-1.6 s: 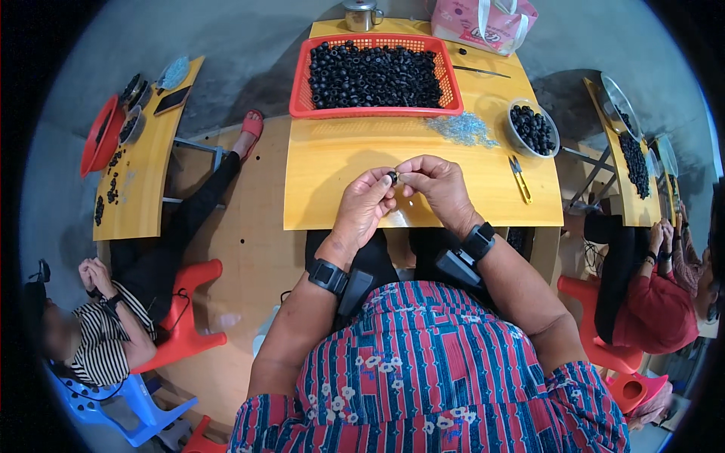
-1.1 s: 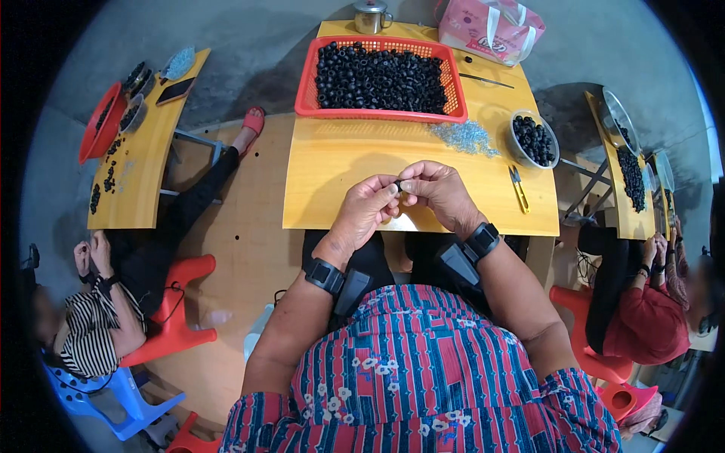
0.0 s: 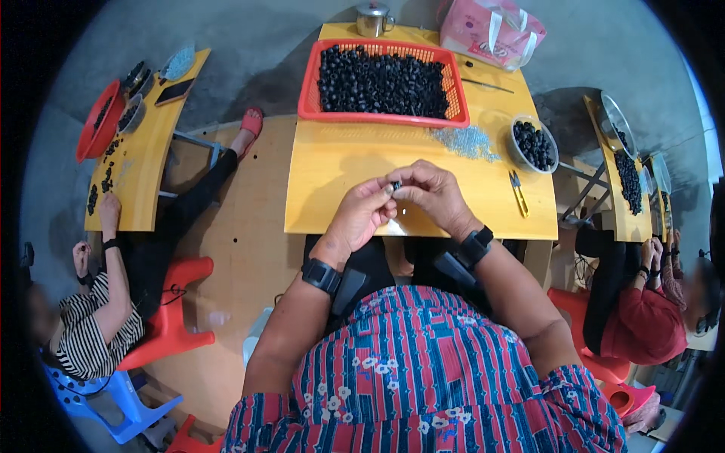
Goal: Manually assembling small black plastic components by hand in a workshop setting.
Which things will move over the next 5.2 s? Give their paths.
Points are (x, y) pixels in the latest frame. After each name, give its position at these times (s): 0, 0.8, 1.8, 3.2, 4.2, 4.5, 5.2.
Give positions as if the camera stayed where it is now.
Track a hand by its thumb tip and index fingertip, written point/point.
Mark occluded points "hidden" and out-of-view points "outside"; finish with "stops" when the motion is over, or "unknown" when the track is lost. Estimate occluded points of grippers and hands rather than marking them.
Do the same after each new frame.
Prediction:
small round black plastic shell: (395, 186) (391, 201) (386, 190) (412, 218) stops
small black plastic cap: hidden (404, 114) (429, 141) (422, 214) (425, 219) (426, 219) (419, 218)
left hand: (388, 189)/(397, 185) (392, 206)/(391, 200) (381, 194)/(383, 187) (408, 225)/(411, 216) stops
right hand: (396, 193)/(391, 182) (414, 118)/(405, 109) (433, 141)/(432, 135) (429, 216)/(422, 212) (428, 222)/(425, 218) (430, 224)/(427, 219) (424, 221)/(420, 215)

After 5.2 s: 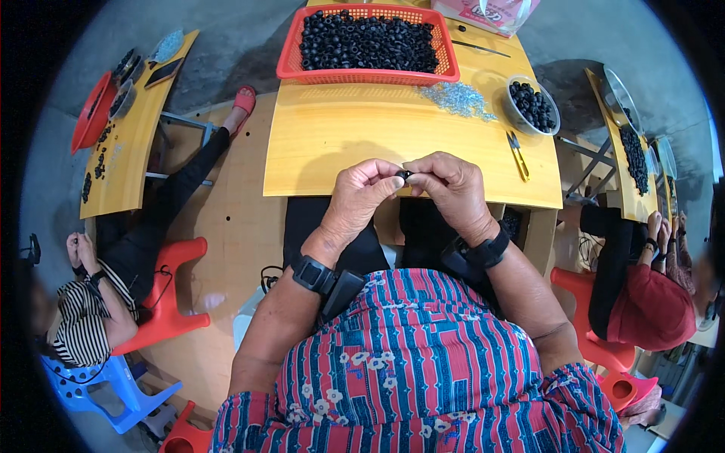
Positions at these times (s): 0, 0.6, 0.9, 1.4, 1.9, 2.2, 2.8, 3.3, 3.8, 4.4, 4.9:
small round black plastic shell: (401, 174) (402, 176) (405, 178) (407, 179) (407, 173) (406, 176) (399, 169) (397, 167) (406, 157) stops
small black plastic cap: (407, 174) (407, 176) (409, 178) (411, 179) (409, 173) (407, 176) (401, 168) (399, 166) (408, 157) stops
left hand: (399, 179)/(400, 176) (401, 179)/(404, 175) (403, 184)/(404, 176) (404, 184)/(406, 175) (412, 183)/(412, 154) (418, 181)/(420, 162) (404, 174)/(408, 158) (406, 167)/(411, 160) (397, 157)/(409, 149) (405, 158)/(412, 157) (403, 162)/(410, 159)
right hand: (412, 178)/(407, 171) (416, 171)/(407, 167) (418, 173)/(406, 171) (420, 174)/(406, 182) (410, 178)/(404, 179) (408, 183)/(405, 178) (402, 174)/(394, 170) (400, 169)/(392, 168) (417, 150)/(402, 157) (407, 160)/(395, 165) (403, 165)/(395, 170)

